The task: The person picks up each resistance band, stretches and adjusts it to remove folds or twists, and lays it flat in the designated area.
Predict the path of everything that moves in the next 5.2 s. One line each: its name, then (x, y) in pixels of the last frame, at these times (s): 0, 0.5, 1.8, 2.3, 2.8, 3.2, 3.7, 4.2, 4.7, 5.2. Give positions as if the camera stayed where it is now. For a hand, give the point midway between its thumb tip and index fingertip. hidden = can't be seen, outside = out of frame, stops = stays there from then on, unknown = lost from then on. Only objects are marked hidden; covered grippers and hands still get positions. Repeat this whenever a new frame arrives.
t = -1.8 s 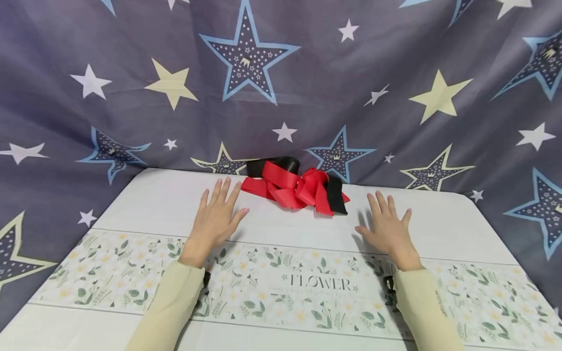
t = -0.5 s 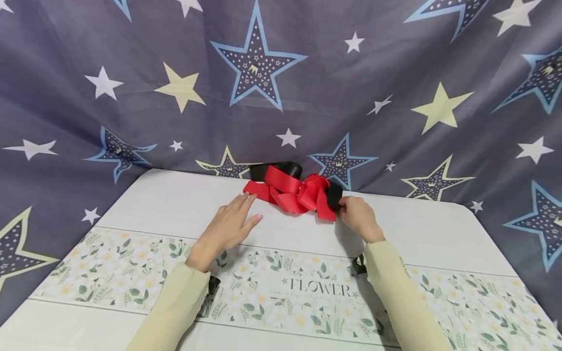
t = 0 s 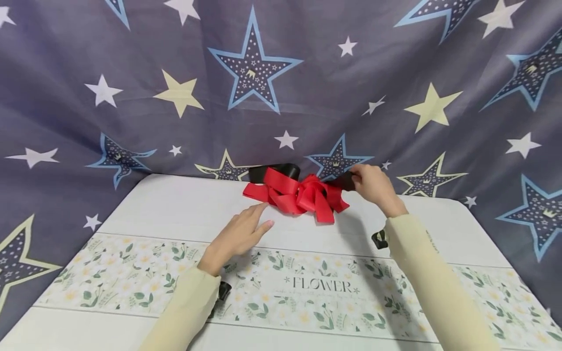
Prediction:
black resistance band: (342, 182) (351, 172) (360, 163) (339, 192) (302, 231) (271, 242) (249, 254) (236, 257) (237, 260) (255, 261)
left hand: (266, 212) (300, 216) (330, 210) (320, 237) (288, 266) (252, 287) (218, 309) (203, 324) (200, 324) (200, 317)
right hand: (347, 175) (359, 143) (370, 100) (350, 122) (305, 156) (278, 171) (257, 192) (246, 199) (253, 208) (283, 208)

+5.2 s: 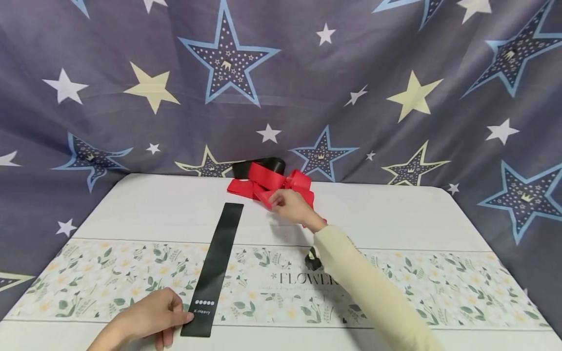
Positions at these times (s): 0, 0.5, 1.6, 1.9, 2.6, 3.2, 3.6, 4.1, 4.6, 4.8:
red resistance band: (304, 193) (306, 201) (318, 207) (319, 210) (326, 216) (339, 221) (342, 212) (341, 211) (335, 225) (327, 228)
left hand: (182, 322) (195, 289) (263, 240) (297, 235) (314, 237) (322, 203) (326, 182) (326, 161) (317, 152) (308, 150)
right hand: (267, 205) (308, 209) (323, 214) (318, 225) (323, 238) (316, 216) (313, 216) (313, 225) (307, 252) (301, 265)

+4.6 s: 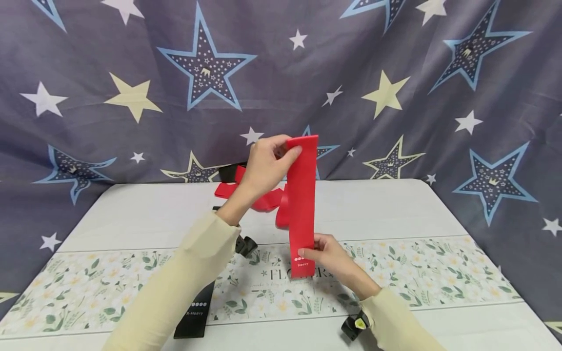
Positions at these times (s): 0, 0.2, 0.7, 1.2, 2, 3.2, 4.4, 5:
red resistance band: (302, 207) (295, 210) (270, 228) (253, 248) (238, 267) stops
left hand: (295, 149) (286, 148) (255, 154) (242, 179) (226, 208) (231, 205) (239, 205) (255, 214)
right hand: (293, 247) (288, 260) (269, 291) (248, 310) (233, 321) (231, 322) (248, 325) (288, 245)

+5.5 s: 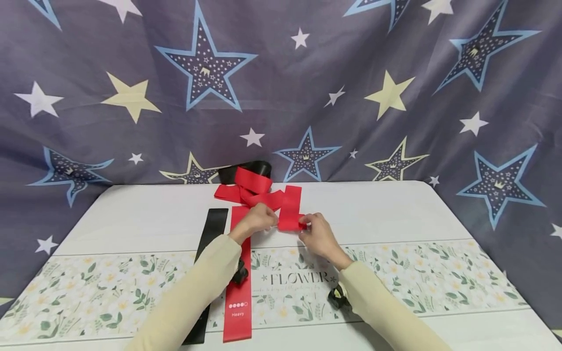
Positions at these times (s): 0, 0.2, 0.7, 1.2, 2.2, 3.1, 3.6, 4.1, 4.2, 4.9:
red resistance band: (290, 211) (291, 211) (296, 210) (297, 207) (299, 209) (303, 224) (315, 221) (319, 201) (321, 198) (319, 206)
left hand: (273, 221) (274, 217) (283, 203) (289, 208) (291, 199) (290, 209) (285, 220) (304, 221) (304, 222) (308, 238)
right hand: (295, 228) (295, 227) (300, 209) (302, 202) (298, 219) (304, 227) (321, 222) (321, 180) (321, 171) (323, 150)

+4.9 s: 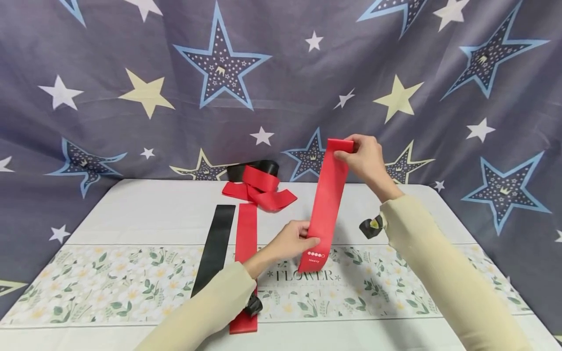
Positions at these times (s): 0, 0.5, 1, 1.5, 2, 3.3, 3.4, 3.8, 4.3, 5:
red resistance band: (327, 205) (315, 226) (294, 245) (281, 259) (278, 270) (277, 266) stops
red resistance band: (272, 201) (272, 201) (272, 201) (272, 201) (272, 201) (272, 201) (267, 192) (267, 195) (272, 192) (267, 186)
left hand: (315, 236) (307, 264) (279, 287) (255, 305) (265, 319) (262, 317) (261, 317) (261, 317) (263, 303) (277, 229)
right hand: (333, 150) (316, 163) (298, 185) (288, 200) (281, 212) (288, 195) (287, 196) (286, 197) (294, 185) (288, 174)

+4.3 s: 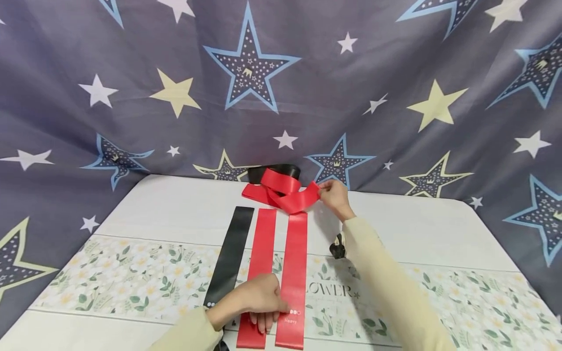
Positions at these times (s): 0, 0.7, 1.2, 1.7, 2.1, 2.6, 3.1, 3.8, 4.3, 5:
red resistance band: (295, 202) (292, 195) (290, 187) (282, 191) (291, 193) (285, 179) (297, 172) (307, 187) (321, 192) (328, 210)
left hand: (278, 314) (296, 237) (293, 196) (288, 190) (282, 182) (283, 153) (292, 145) (301, 178) (312, 209) (320, 243)
right hand: (315, 191) (311, 180) (305, 174) (286, 199) (287, 213) (283, 202) (290, 186) (317, 171) (322, 176) (329, 187)

